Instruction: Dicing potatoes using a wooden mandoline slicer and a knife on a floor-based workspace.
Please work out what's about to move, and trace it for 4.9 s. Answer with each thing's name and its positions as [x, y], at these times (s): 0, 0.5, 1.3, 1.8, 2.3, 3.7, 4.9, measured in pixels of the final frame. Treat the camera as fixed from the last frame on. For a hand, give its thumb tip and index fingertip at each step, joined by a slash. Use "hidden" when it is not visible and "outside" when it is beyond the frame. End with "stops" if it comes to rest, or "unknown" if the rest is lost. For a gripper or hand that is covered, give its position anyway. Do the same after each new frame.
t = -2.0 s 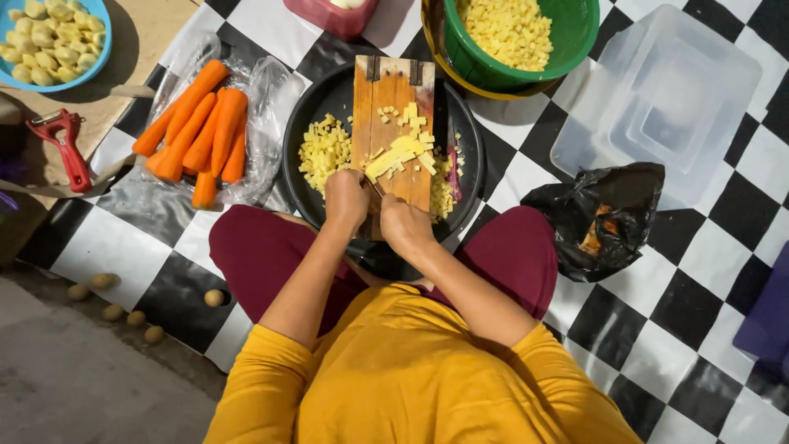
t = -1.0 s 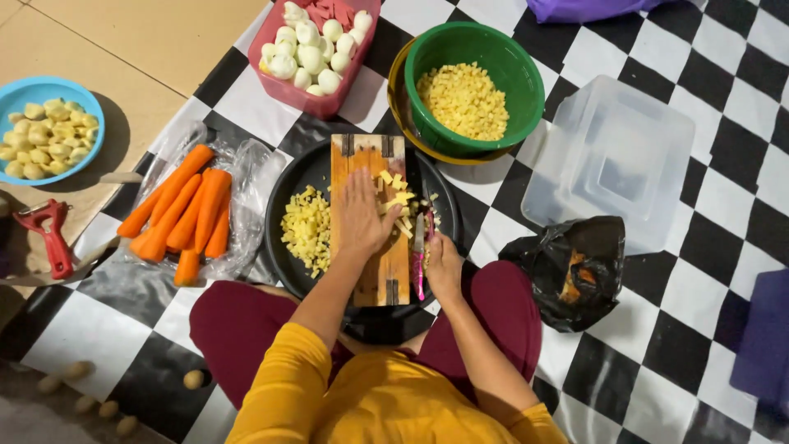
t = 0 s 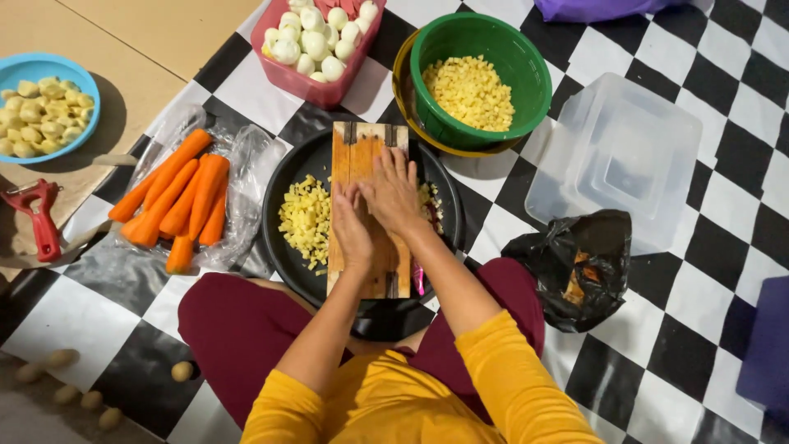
wooden mandoline slicer: [370, 210] [370, 210] [358, 198] [359, 217] [350, 214] [532, 74] [666, 124]
left hand: [335, 194]/[336, 178] [388, 210]/[384, 183] [340, 216]/[323, 204] [342, 240]/[351, 219] [338, 234]/[346, 194] [310, 258]/[310, 235] [351, 240]/[348, 218]
right hand: [361, 184]/[375, 157] [400, 220]/[406, 198] [379, 237]/[395, 231] [370, 239]/[382, 216] [374, 250]/[370, 218] [599, 136]/[572, 142] [471, 219]/[466, 213]

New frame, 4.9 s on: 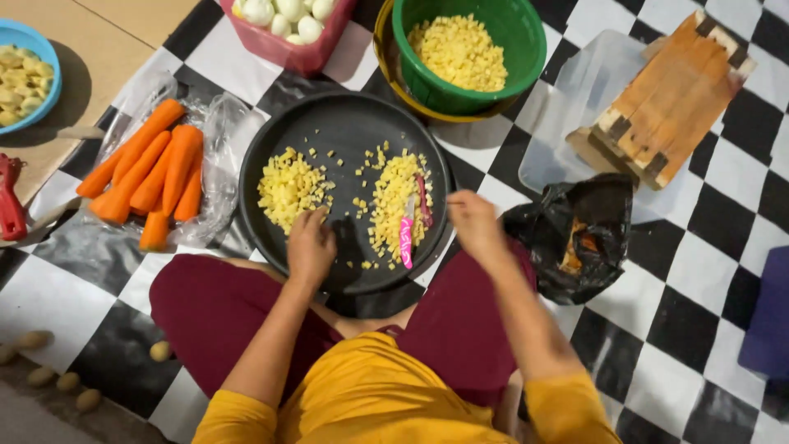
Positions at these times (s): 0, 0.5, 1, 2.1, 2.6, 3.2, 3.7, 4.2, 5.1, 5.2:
round black tray: [345, 191] [345, 191] [345, 191] [345, 191] [345, 191] [345, 191] [342, 200] [317, 26] outside outside
knife with bright pink handle: [407, 232] [385, 214] [326, 196] [227, 146] [217, 188] stops
knife with dark pink handle: [423, 201] [415, 179] [406, 174] [290, 165] [229, 187] [229, 187] [229, 187] [229, 187] hidden hidden
diced potatoes: [394, 203] [394, 203] [394, 203] [394, 203] [394, 203] [394, 203] [399, 204] [404, 46] outside outside
left hand: [328, 234]/[324, 211] [385, 233]/[376, 239] [329, 211]/[324, 222] [227, 168]/[220, 179] [115, 159]/[185, 146] [340, 209]/[336, 194] [245, 219]/[232, 216] [191, 80]/[171, 64] outside outside
right hand: [453, 209]/[448, 203] [419, 197]/[423, 184] [416, 202]/[419, 182] [300, 182]/[296, 185] [237, 163]/[243, 159] [373, 198]/[379, 174] [452, 192]/[455, 184] [474, 39]/[468, 24] outside outside

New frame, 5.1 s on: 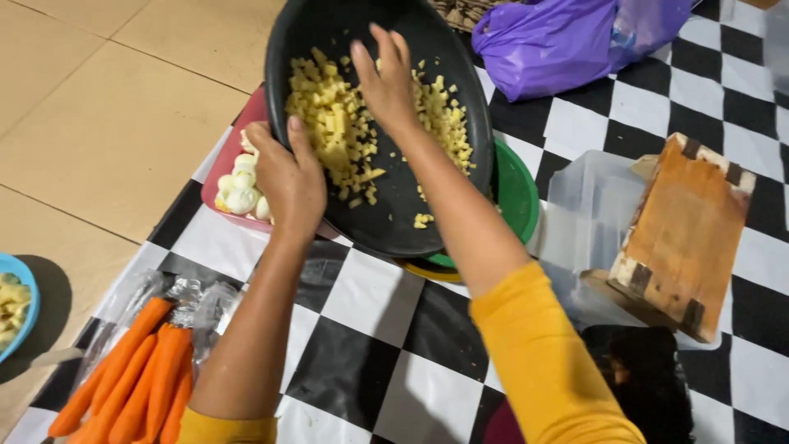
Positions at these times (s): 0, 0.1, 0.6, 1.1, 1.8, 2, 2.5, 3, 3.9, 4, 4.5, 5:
round black tray: [380, 121] [378, 113] [374, 135] [377, 138] [402, 140] [401, 134] [378, 132] [405, 108] [430, 109] [438, 104] [437, 110] [427, 110]
diced potatoes: [438, 121] [434, 120] [433, 156] [439, 164] [467, 164] [467, 150] [442, 161] [460, 128] [441, 210] [448, 212] [465, 208] [468, 194]
left hand: [293, 121]/[281, 136] [295, 118]/[282, 131] [283, 117]/[273, 131] [285, 112]/[273, 117] [314, 98]/[301, 110] [313, 94]/[299, 106] [291, 88]/[278, 102] [331, 88]/[312, 97] [354, 89]/[334, 94] [363, 91]/[340, 92] [364, 88]/[344, 89] [336, 77]/[314, 88]
right hand: [358, 52]/[374, 29] [330, 23]/[345, 4] [348, 152]/[353, 144] [432, 186]/[434, 188] [403, 210]/[402, 208] [435, 199]/[433, 199] [461, 190]/[456, 180] [416, 18]/[414, 11] [447, 170]/[446, 150] [440, 91]/[458, 59] [419, 165]/[419, 157] [440, 173]/[441, 167]

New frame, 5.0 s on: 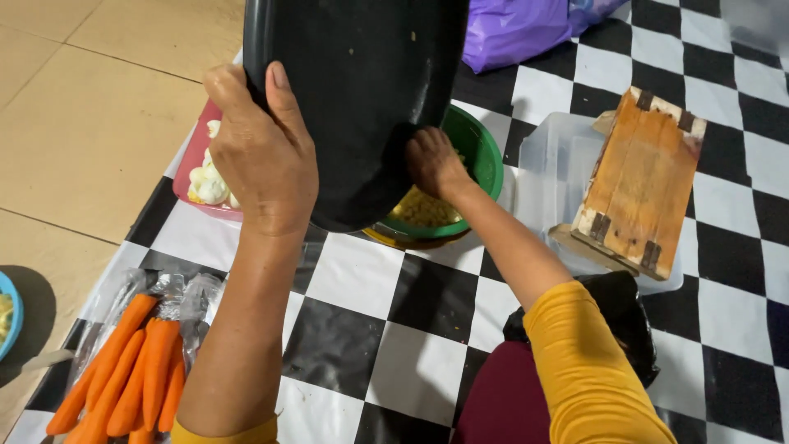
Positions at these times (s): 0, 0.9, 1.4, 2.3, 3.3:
round black tray: [355, 89] [344, 59] [346, 65] [351, 60] [312, 75]
left hand: [271, 69]/[252, 83] [270, 83]/[247, 85] [291, 84]/[260, 74] [271, 76]/[248, 84] [196, 83]/[191, 104]
right hand: [410, 156]/[409, 149] [369, 107]/[398, 79] unknown

